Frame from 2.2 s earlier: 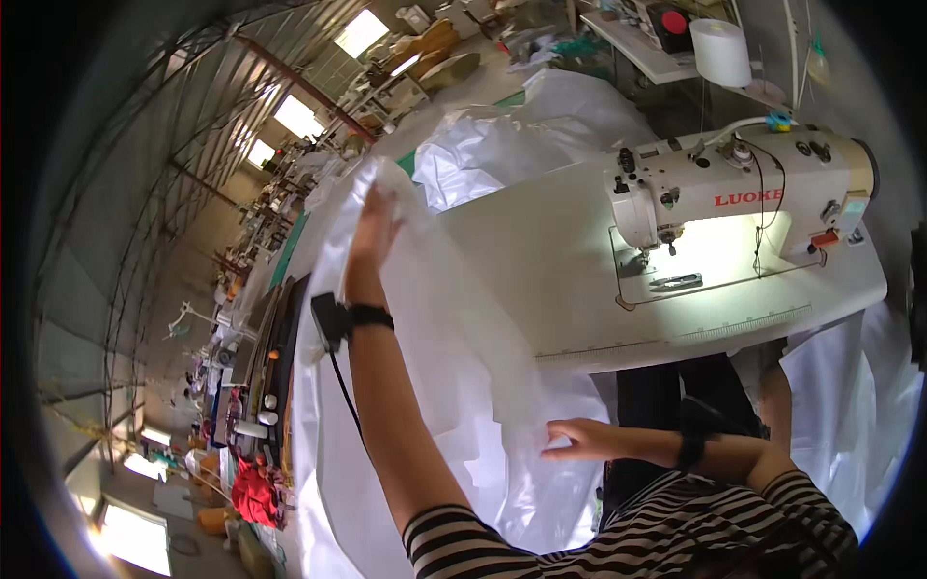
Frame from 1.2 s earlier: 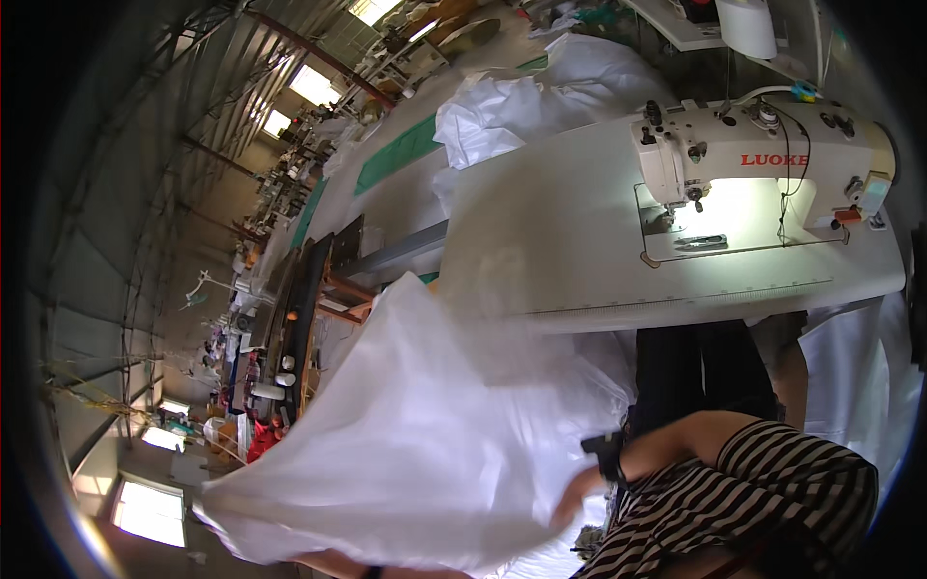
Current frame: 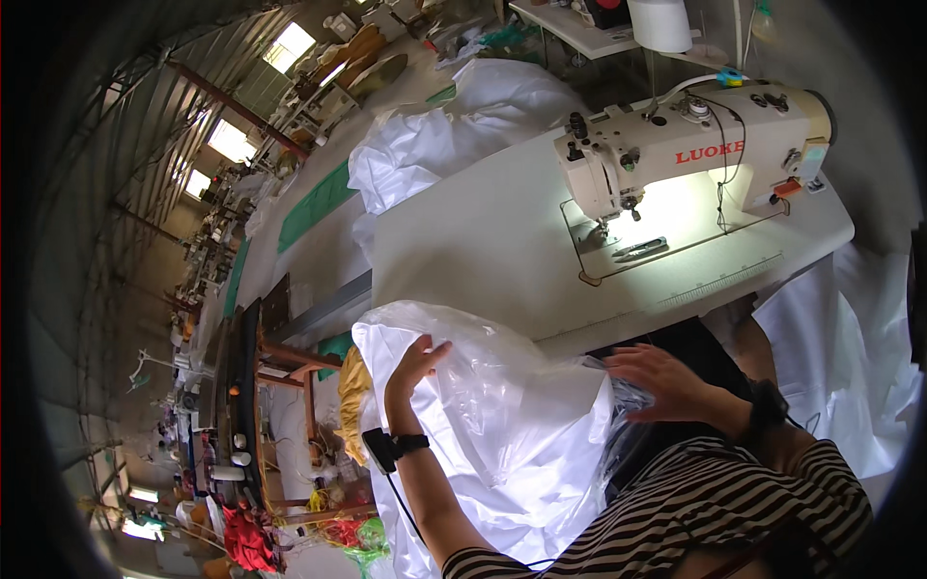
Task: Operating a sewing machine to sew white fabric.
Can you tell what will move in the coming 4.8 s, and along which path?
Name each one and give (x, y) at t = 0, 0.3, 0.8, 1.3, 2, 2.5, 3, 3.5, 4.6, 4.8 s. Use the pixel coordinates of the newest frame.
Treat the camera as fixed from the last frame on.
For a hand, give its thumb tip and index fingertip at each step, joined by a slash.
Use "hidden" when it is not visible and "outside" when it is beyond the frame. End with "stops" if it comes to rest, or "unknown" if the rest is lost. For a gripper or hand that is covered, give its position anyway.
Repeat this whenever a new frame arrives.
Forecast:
large white fabric bag with clear liner: (492, 427) (470, 440) (500, 382) (523, 371) (531, 387) (569, 329) (583, 299) hidden (405, 384) (436, 390)
white fabric panel: (837, 347) (837, 347) (837, 347) (837, 347) (837, 347) (837, 347) (880, 344) (912, 319) (539, 332) (558, 361)
left hand: (448, 344)/(442, 347) (338, 372)/(357, 343) (443, 291)/(431, 275) (547, 283)/(538, 256) (552, 285)/(546, 257) (525, 265)/(512, 261) (563, 235)/(548, 231) (593, 218)/(581, 213) (481, 283)/(473, 281) (496, 289)/(487, 286)
right hand: (625, 411)/(614, 373) (600, 417)/(592, 401) (634, 397)/(631, 381) (636, 370)/(634, 362) (630, 441)/(633, 438) (761, 346)/(765, 324) (820, 356)/(842, 344) (895, 340)/(890, 333) (572, 359)/(559, 329) (620, 392)/(609, 365)

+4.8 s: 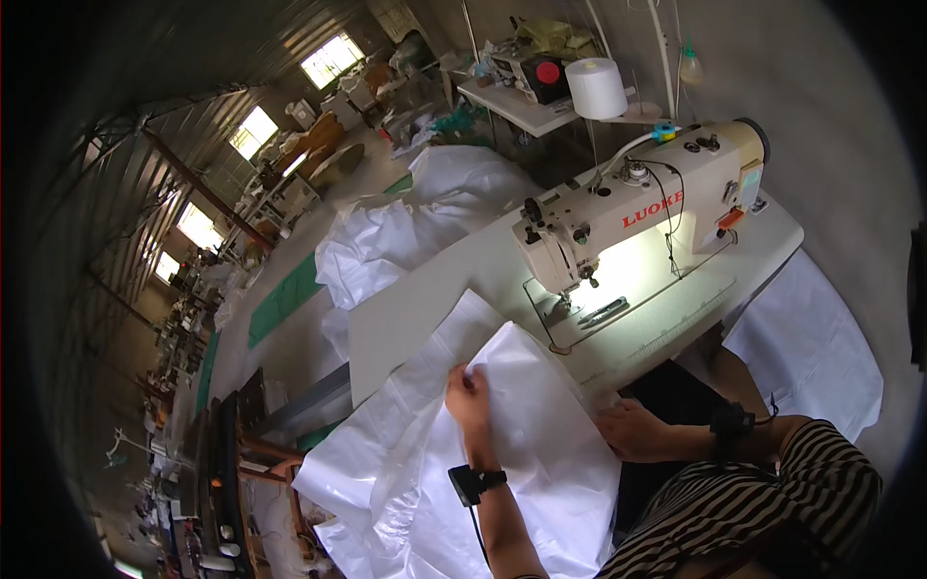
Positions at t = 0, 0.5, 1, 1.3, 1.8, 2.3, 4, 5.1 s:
large white fabric bag with clear liner: (427, 470) (455, 435) (468, 448) (504, 466) (497, 467) (516, 452) (542, 450) (530, 445)
white fabric panel: (543, 427) (525, 365) (575, 415) (645, 409) stops
left hand: (474, 369)/(465, 367) (399, 329)/(393, 332) (469, 351)/(461, 350) (502, 350)/(491, 343) (484, 350)/(479, 351) (530, 347)/(525, 346) (585, 329)/(590, 321) (592, 351)/(581, 324)
right hand: (608, 444)/(593, 422) (569, 471)/(564, 469) (607, 432)/(594, 409) (631, 457)/(624, 442) (627, 459)/(628, 451) (645, 441)/(657, 436) (644, 405)/(625, 374) (615, 378)/(609, 364)

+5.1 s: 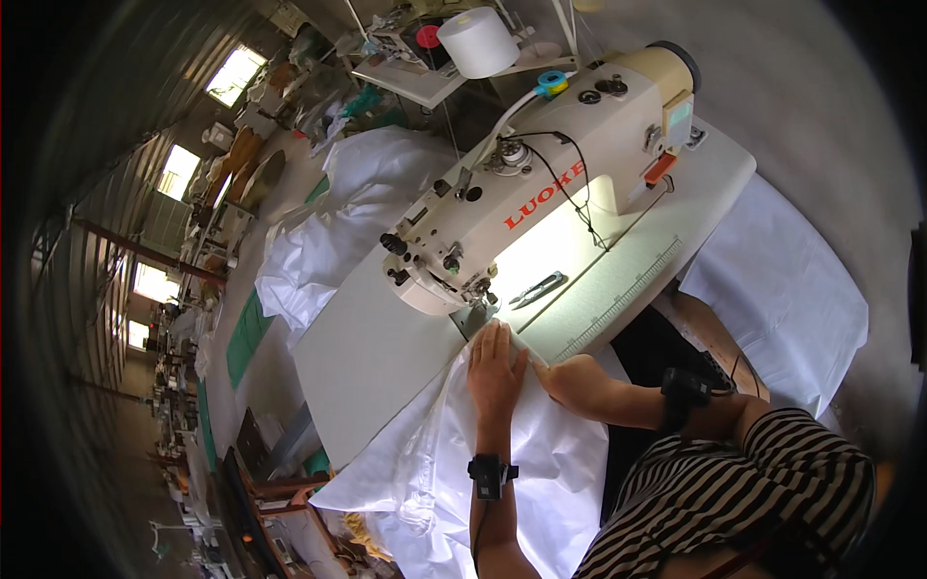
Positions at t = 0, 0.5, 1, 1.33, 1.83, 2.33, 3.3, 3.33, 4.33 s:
large white fabric bag with clear liner: (478, 463) (469, 456) (463, 457) (459, 457) (451, 455) (460, 445) (456, 469) (455, 465) (471, 469)
left hand: (522, 350)/(503, 326) (509, 335)/(490, 312) (509, 334)/(491, 313) (509, 331)/(494, 307) (512, 337)/(503, 313) (526, 368)/(523, 353) (489, 477)/(461, 497) (484, 478)/(457, 498) (537, 491)/(506, 494)
right hand: (551, 378)/(541, 363) (536, 365)/(523, 344) (533, 351)/(528, 344) (494, 277)/(500, 284) (499, 279)/(506, 285) (559, 363)/(552, 346) (601, 451)/(585, 442) (589, 453)/(574, 441) (606, 486)/(597, 484)

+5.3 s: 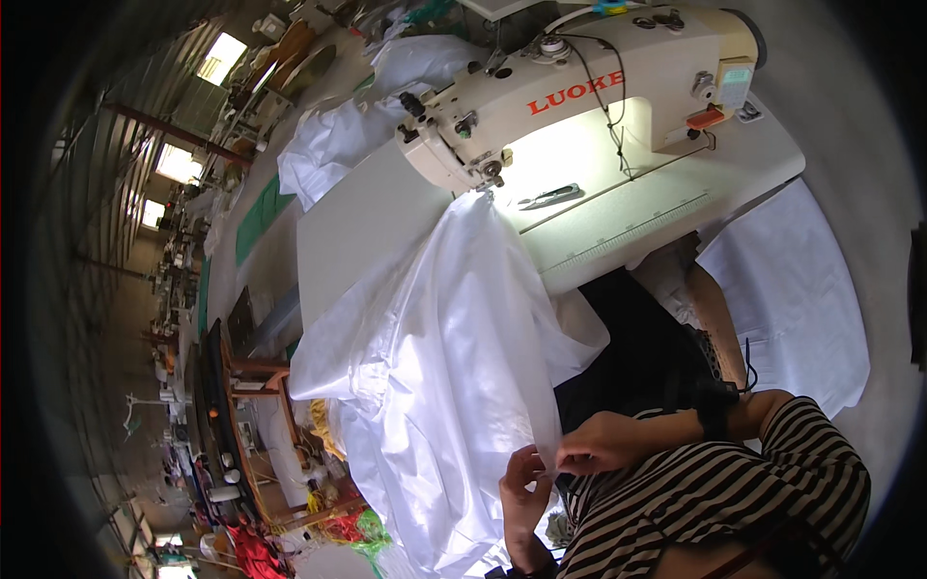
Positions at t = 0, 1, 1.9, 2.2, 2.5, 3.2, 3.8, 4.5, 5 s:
large white fabric bag with clear liner: (442, 384) (447, 379) (420, 347) (420, 323) (428, 317) (433, 344) (415, 348) (430, 352) (433, 344)
white fabric panel: (579, 333) (579, 333) (567, 377) (574, 363) (581, 349) (595, 319) (601, 344) (631, 333) (631, 333)
left hand: (544, 470)/(544, 452) (568, 446)/(567, 435) (548, 385)/(551, 388) (514, 338)/(516, 330) (419, 282)/(395, 269) (494, 421)/(474, 414) (433, 435)/(414, 437) (446, 457)/(416, 454) (494, 452)/(487, 439)
right hand: (571, 473)/(567, 461) (589, 479)/(588, 474) (544, 306)/(533, 266) (535, 298)/(525, 260) (535, 303)/(525, 262) (583, 391)/(577, 372) (553, 405)/(543, 393) (490, 420)/(482, 399) (552, 416)/(555, 415)

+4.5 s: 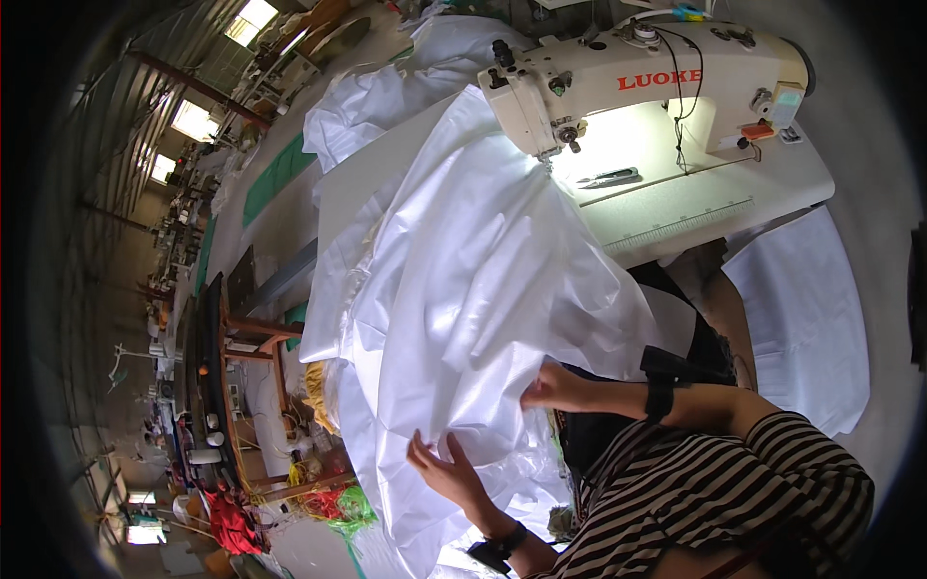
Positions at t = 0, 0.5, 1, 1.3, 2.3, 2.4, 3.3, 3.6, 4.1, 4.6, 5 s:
large white fabric bag with clear liner: (463, 318) (472, 308) (484, 309) (485, 315) (488, 324) (493, 320) (485, 304) (476, 295) (467, 277) (472, 278) (462, 293)
white fabric panel: (666, 318) (666, 318) (666, 318) (666, 318) (666, 318) (664, 306) (655, 416) (642, 414) (599, 334) (614, 319) (627, 306)
left hand: (466, 434)/(433, 428) (519, 433)/(515, 418) (486, 398)/(482, 393) (520, 444)/(515, 441) (595, 423)/(592, 421) (599, 422)/(598, 420) (611, 426)/(613, 419) (608, 403)/(610, 395) (480, 269)/(461, 249) (571, 364)/(566, 351) (538, 377)/(519, 364)
right hand: (519, 398)/(511, 376) (593, 397)/(595, 397) (638, 416)/(634, 419) (644, 438)/(638, 435) (631, 415)/(635, 401) (655, 375)/(664, 356) (587, 323)/(569, 311) (599, 313)/(593, 268) (577, 266)/(573, 227) (619, 296)/(619, 258) (637, 364)/(635, 355)

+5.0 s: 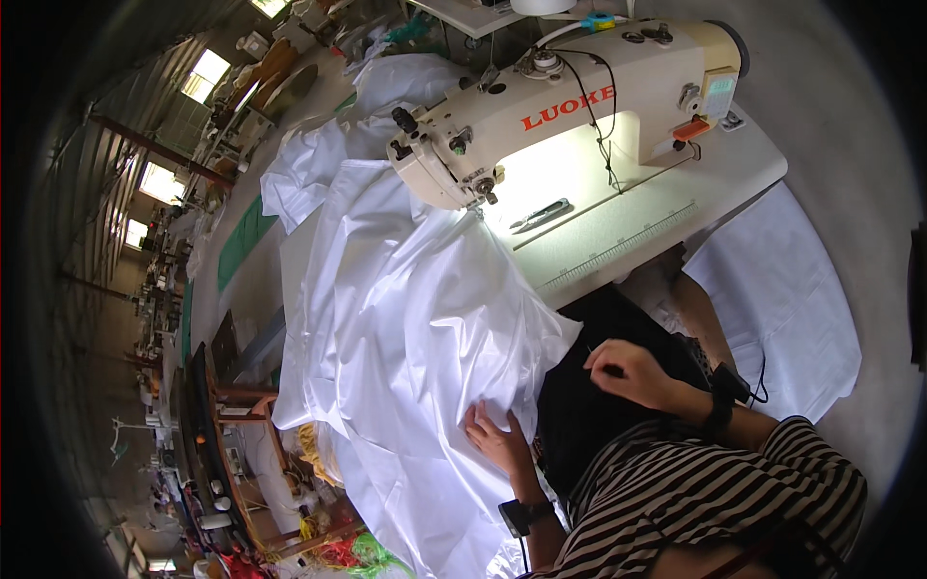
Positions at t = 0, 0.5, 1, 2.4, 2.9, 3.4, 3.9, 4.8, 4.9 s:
large white fabric bag with clear liner: (420, 347) (415, 356) (422, 363) (441, 362) (434, 364) (436, 370) (428, 356) (412, 338) (413, 335)
white fabric panel: (562, 333) (562, 333) (562, 333) (562, 333) (583, 384) hidden hidden hidden hidden
left hand: (506, 415)/(485, 406) (509, 444)/(472, 437) (503, 461)/(488, 453) (551, 465)/(553, 462) (545, 461)/(546, 449) (580, 438)/(579, 429) (591, 445)/(595, 436) (438, 295)/(410, 276) (435, 289)/(407, 270)
right hand: (593, 392)/(591, 383) (568, 437)/(568, 436) (589, 449)/(590, 442) (578, 501)/(574, 491) (598, 419)/(609, 406) (605, 468)/(607, 462) (540, 333)/(541, 295) (539, 329)/(527, 292) (536, 325)/(524, 288)

